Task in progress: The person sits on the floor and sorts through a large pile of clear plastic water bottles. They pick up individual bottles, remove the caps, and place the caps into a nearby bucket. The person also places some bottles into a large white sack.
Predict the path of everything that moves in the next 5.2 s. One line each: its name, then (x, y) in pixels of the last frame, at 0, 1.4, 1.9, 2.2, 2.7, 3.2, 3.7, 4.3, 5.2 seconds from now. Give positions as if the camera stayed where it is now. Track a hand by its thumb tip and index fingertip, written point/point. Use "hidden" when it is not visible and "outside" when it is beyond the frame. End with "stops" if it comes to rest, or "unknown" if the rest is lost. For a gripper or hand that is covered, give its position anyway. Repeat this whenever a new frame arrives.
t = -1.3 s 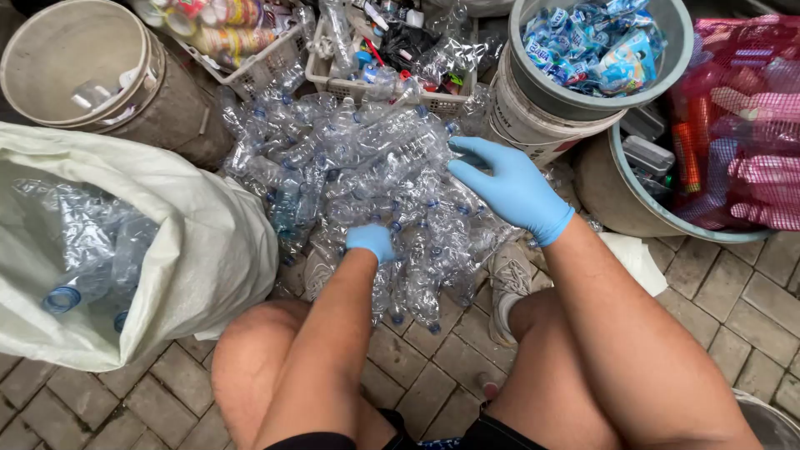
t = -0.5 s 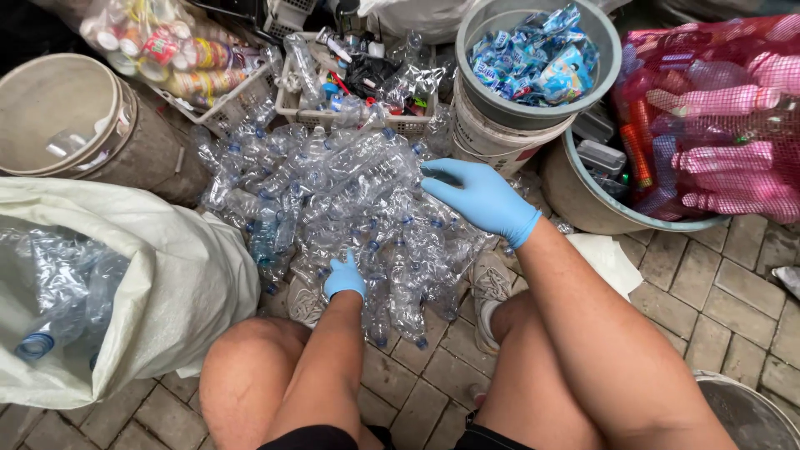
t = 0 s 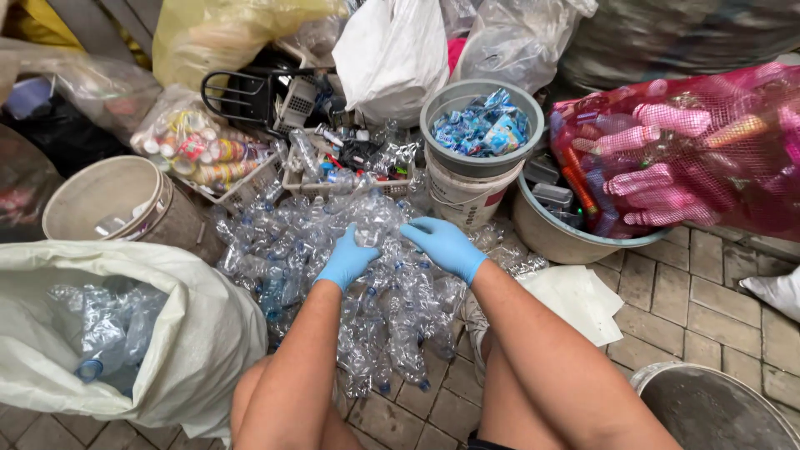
clear plastic bottle with blue neck ring: (374, 220) (406, 156) (404, 157) (395, 158) (399, 173) (393, 183) (402, 190) (393, 198) (404, 194)
left hand: (384, 253)/(355, 227) (406, 193)/(403, 183) (400, 203)/(397, 220) (388, 190)/(398, 195) (389, 194)/(394, 193) (382, 183)/(386, 180) (399, 200)/(396, 190) (403, 202)/(406, 189) (399, 198)/(401, 186)
right hand: (399, 227)/(405, 225) (418, 188)/(413, 197) (423, 181)/(416, 184) (420, 188)/(416, 199) (408, 196)/(401, 201) (408, 198)/(404, 203) (400, 193)/(402, 194) (398, 211)/(401, 207) (400, 191)/(393, 192)

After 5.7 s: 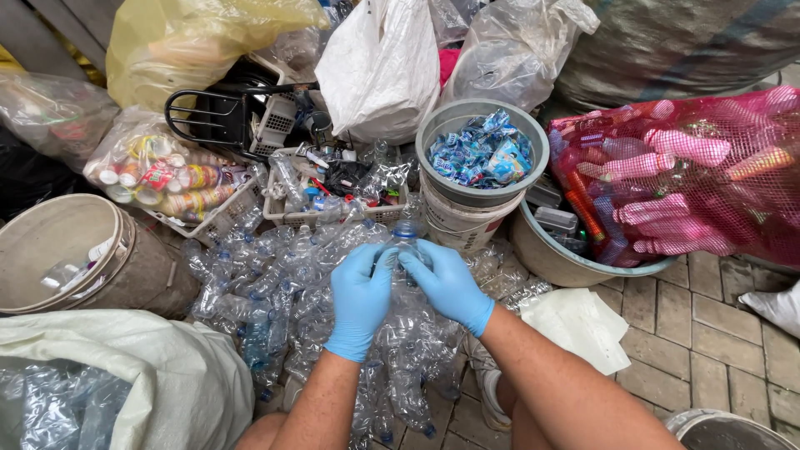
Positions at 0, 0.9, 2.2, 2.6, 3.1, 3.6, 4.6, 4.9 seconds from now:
clear plastic bottle with blue neck ring: (402, 247) (398, 252) (393, 232) (392, 226) (394, 212) (406, 205) (400, 199) (390, 189)
right hand: (399, 256)/(400, 261) (404, 238)/(410, 253) (412, 250)/(408, 266) (417, 246)/(406, 251) (417, 257)/(411, 265) (410, 255)/(404, 253) (424, 239)/(423, 268) (412, 252)/(417, 257)

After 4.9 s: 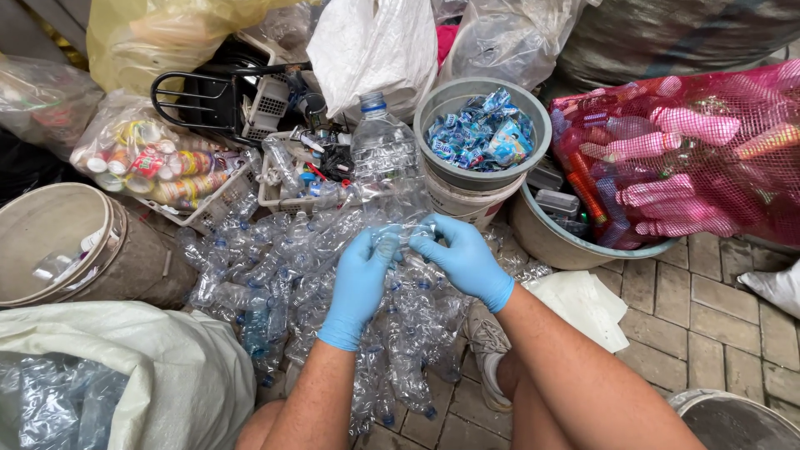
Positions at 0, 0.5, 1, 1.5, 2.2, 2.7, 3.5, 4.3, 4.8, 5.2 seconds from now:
clear plastic bottle with blue neck ring: (388, 172) (387, 178) (386, 186) (372, 182) (396, 184) (381, 189) (352, 224) (366, 234) stops
left hand: (395, 234)/(400, 227) (393, 232)/(396, 234) (395, 240)/(402, 245) (382, 239)/(393, 236) (415, 245)/(420, 237) (406, 250)/(411, 243) (356, 225)/(367, 204) (354, 191)/(359, 204) (337, 188)/(345, 212) (326, 182)/(357, 204)
right hand: (410, 238)/(416, 243) (407, 234)/(408, 247) (408, 244)/(417, 254) (411, 238)/(408, 252) (402, 267)/(397, 271) (393, 264)/(393, 278) (381, 270)/(395, 287) (375, 283)/(398, 303) (379, 294)/(395, 311) (380, 287)/(399, 299)

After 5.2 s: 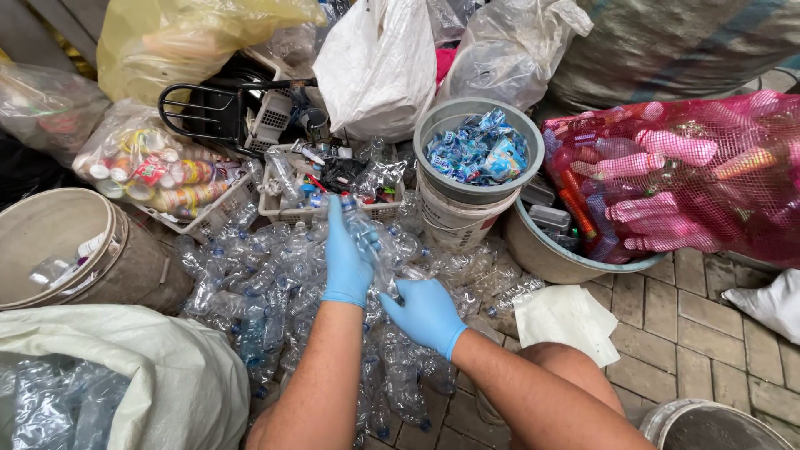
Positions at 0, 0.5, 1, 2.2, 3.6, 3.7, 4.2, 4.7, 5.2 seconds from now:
clear plastic bottle with blue neck ring: (370, 245) (371, 246) (364, 242) (370, 229) (366, 241) (365, 237) (410, 198) (404, 192) (398, 206)
left hand: (335, 194)/(364, 215) (315, 198)/(361, 222) (305, 195)/(346, 227) (319, 207)/(374, 219) (317, 227)/(357, 243) (319, 221)/(357, 238) (433, 249)/(429, 254) (425, 250)/(422, 250) (399, 220)/(399, 221)
right hand: (384, 297)/(402, 308) (384, 300)/(402, 312) (379, 296)/(399, 303) (389, 284)/(409, 287) (386, 289)/(408, 293) (388, 288)/(411, 294) (402, 264)/(412, 288) (406, 260)/(398, 267) (398, 267)/(411, 291)

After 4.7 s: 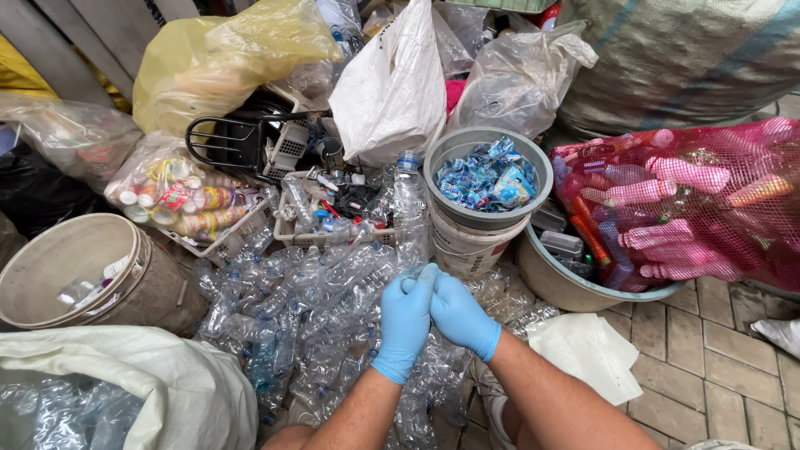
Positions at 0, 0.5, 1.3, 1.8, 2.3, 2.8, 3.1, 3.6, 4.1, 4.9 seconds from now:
clear plastic bottle with blue neck ring: (411, 217) (405, 231) (414, 244) (378, 270) (400, 269) (410, 273) (400, 267) (418, 245) (416, 253) (428, 281)
left hand: (432, 274)/(430, 274) (406, 244)/(406, 245) (417, 257)/(415, 249) (352, 234)/(364, 261) (396, 233)/(396, 256) (398, 242)/(399, 269) (392, 241)/(386, 234) (409, 266)/(409, 260) (417, 266)/(416, 265) (404, 257)/(414, 256)
right hand: (413, 284)/(405, 291) (405, 291)/(418, 315) (418, 272)/(415, 275) (383, 316)/(393, 326) (404, 298)/(407, 296) (404, 308)/(411, 312) (402, 293)/(405, 296) (420, 274)/(418, 277) (421, 270)/(413, 269) (450, 243)/(431, 274)

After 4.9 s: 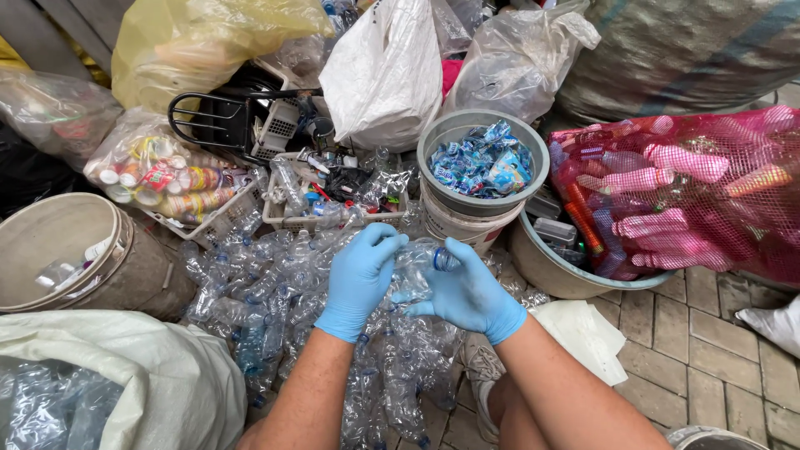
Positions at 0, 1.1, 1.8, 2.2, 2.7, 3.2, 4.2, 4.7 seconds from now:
clear plastic bottle with blue neck ring: (418, 269) (406, 245) (420, 262) (410, 260) (389, 255) (379, 248) (392, 266) (426, 258)
left hand: (394, 243)/(404, 242) (380, 251)/(379, 210) (432, 262)/(420, 252) (422, 257)/(416, 251) (392, 251)/(396, 243) (366, 234)/(385, 232) (385, 251)/(396, 247) (426, 271)/(426, 250)
right hand: (441, 231)/(421, 262) (411, 268)/(404, 221) (443, 237)/(420, 252) (427, 231)/(411, 254) (400, 237)/(388, 250) (376, 263)/(388, 288) (395, 251)/(384, 268) (463, 218)/(429, 234)

